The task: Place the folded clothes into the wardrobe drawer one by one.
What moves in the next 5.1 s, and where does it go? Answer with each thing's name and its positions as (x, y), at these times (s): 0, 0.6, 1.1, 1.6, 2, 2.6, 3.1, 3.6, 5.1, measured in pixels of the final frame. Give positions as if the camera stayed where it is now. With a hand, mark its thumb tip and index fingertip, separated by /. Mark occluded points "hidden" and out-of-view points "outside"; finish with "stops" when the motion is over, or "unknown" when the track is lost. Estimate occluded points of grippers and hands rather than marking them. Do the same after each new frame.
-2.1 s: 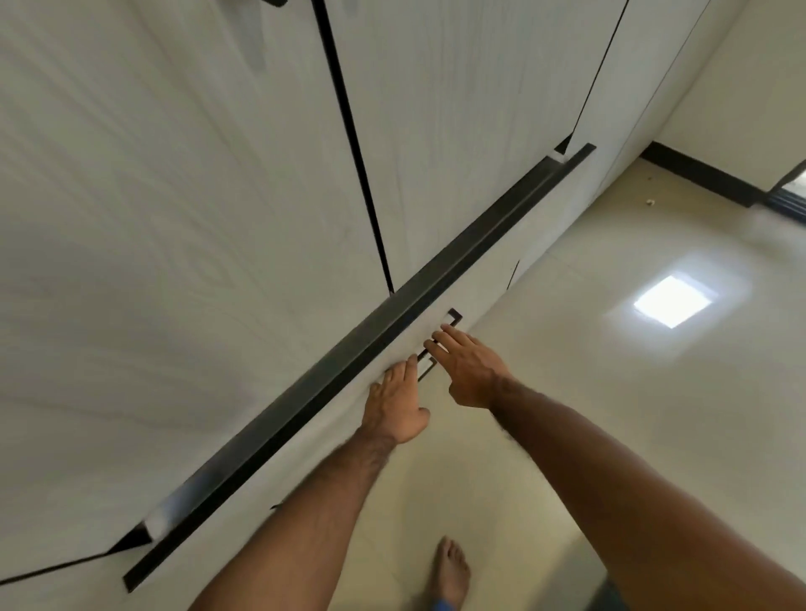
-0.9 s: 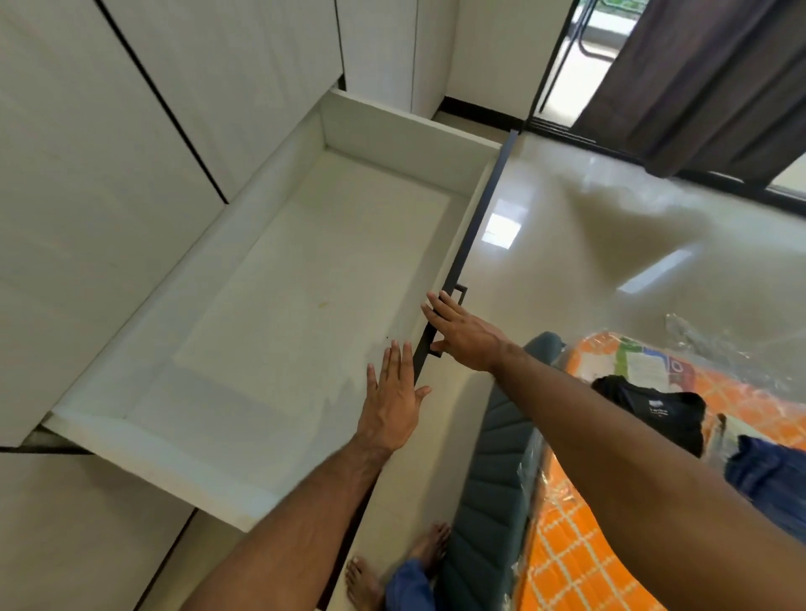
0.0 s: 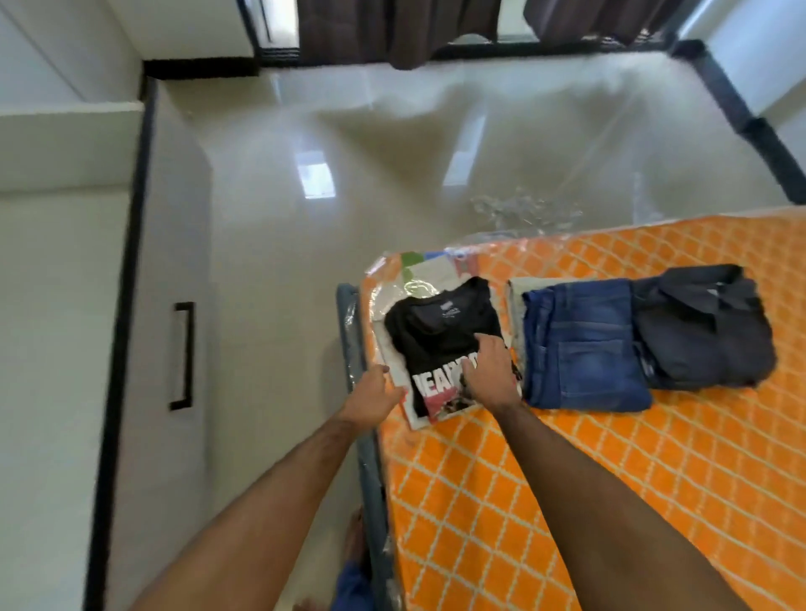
folded black Deadpool T-shirt stack: (441, 346) (450, 350) (444, 365) outside outside outside (4, 584) stops
folded blue jeans stack: (579, 344) (579, 344) (579, 344) (579, 344) (579, 344) (579, 344) (579, 344) (579, 344) (449, 356)
left hand: (403, 391)/(384, 372) (421, 358)/(395, 360) (419, 354)/(405, 350) outside outside outside (40, 500)/outside (400, 331)/(397, 299) (414, 313)/(414, 326)
right hand: (464, 363)/(475, 340) (473, 342)/(500, 346) (466, 361)/(475, 362) (103, 319)/(117, 282) outside (128, 573)/(23, 546) (24, 466)/outside (449, 310)/(471, 267) (490, 339)/(472, 351)

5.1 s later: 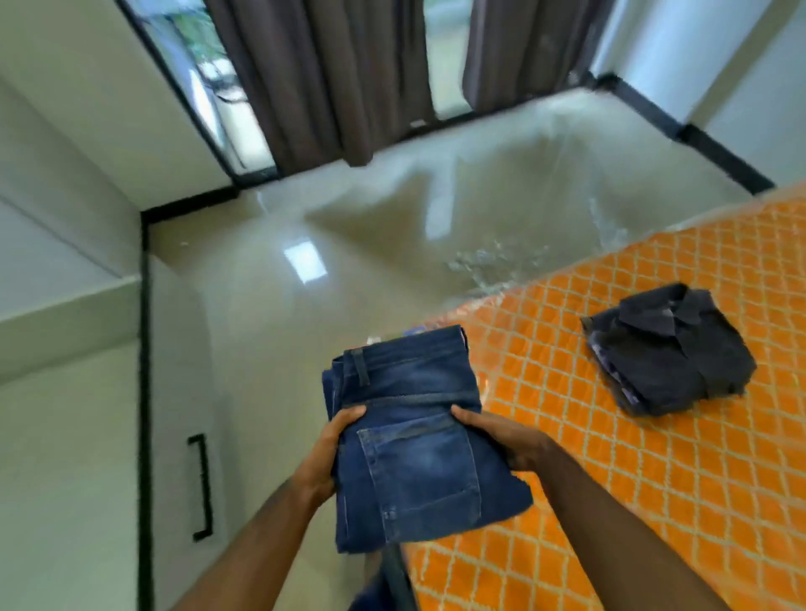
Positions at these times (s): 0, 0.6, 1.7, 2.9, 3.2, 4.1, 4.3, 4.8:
folded blue jeans stack: (416, 438) outside (53, 574) hidden hidden hidden hidden hidden
folded dark grey collared shirt stack: (670, 349) (670, 349) (670, 349) (670, 349) (661, 338) (599, 359) (594, 360) (545, 349)
left hand: (371, 414)/(382, 416) outside (21, 604)/outside (547, 340)/(541, 316) (601, 354)/(579, 349) (562, 345)/(554, 338) (565, 345)/(551, 340) (511, 335)/(506, 330)
right hand: (446, 415)/(440, 426) outside (48, 513)/(39, 485) (600, 352)/(633, 352) (665, 364)/(660, 400) (651, 428)/(631, 416) (666, 388)/(637, 387) (589, 364)/(591, 365)

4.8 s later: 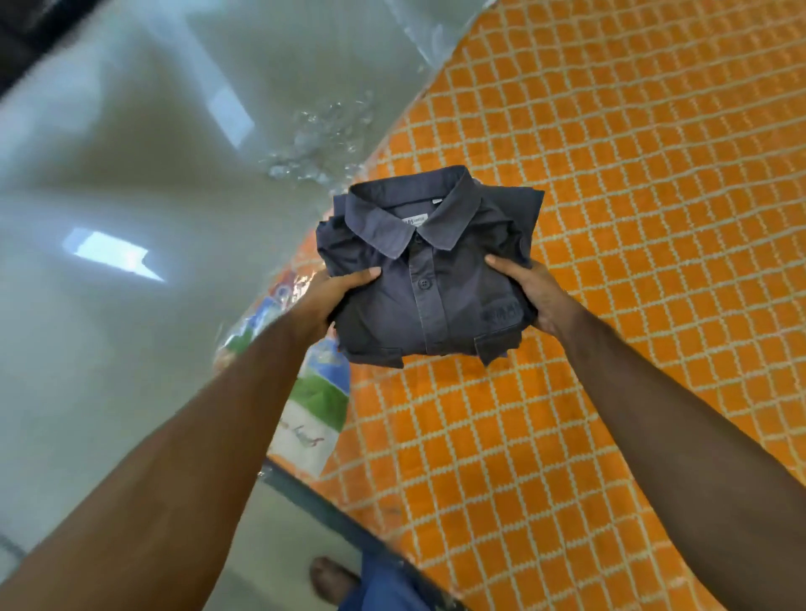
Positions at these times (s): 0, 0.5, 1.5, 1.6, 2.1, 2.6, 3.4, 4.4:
folded dark grey collared shirt stack: (428, 271) outside outside outside outside outside outside hidden
left hand: (380, 273)/(371, 263) outside outside outside outside outside outside outside
right hand: (485, 259)/(485, 253) outside outside outside outside outside outside outside

